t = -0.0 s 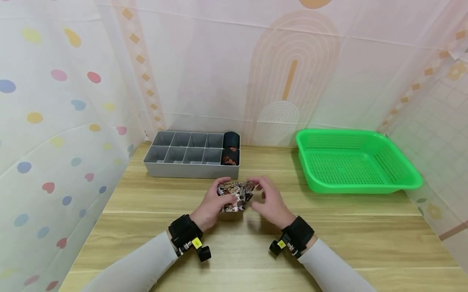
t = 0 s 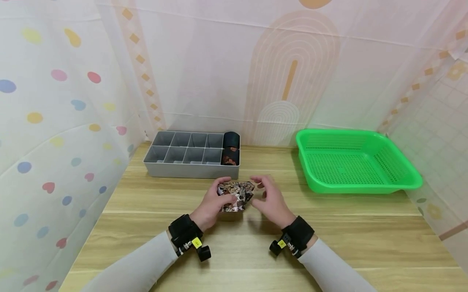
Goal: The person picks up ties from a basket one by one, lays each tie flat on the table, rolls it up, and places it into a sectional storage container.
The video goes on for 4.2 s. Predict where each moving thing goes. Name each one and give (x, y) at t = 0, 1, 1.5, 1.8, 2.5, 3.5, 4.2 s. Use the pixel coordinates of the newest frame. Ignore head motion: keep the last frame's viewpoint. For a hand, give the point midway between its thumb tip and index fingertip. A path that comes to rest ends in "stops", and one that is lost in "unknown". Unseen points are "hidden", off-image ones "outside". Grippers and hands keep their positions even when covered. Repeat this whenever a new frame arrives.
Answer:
rolled multicolored patterned tie: (235, 196) (236, 197) (236, 196) (235, 195) (236, 193) (212, 151) (215, 151)
left hand: (223, 188) (226, 189) (226, 187) (225, 186) (226, 188) (197, 146) (203, 152)

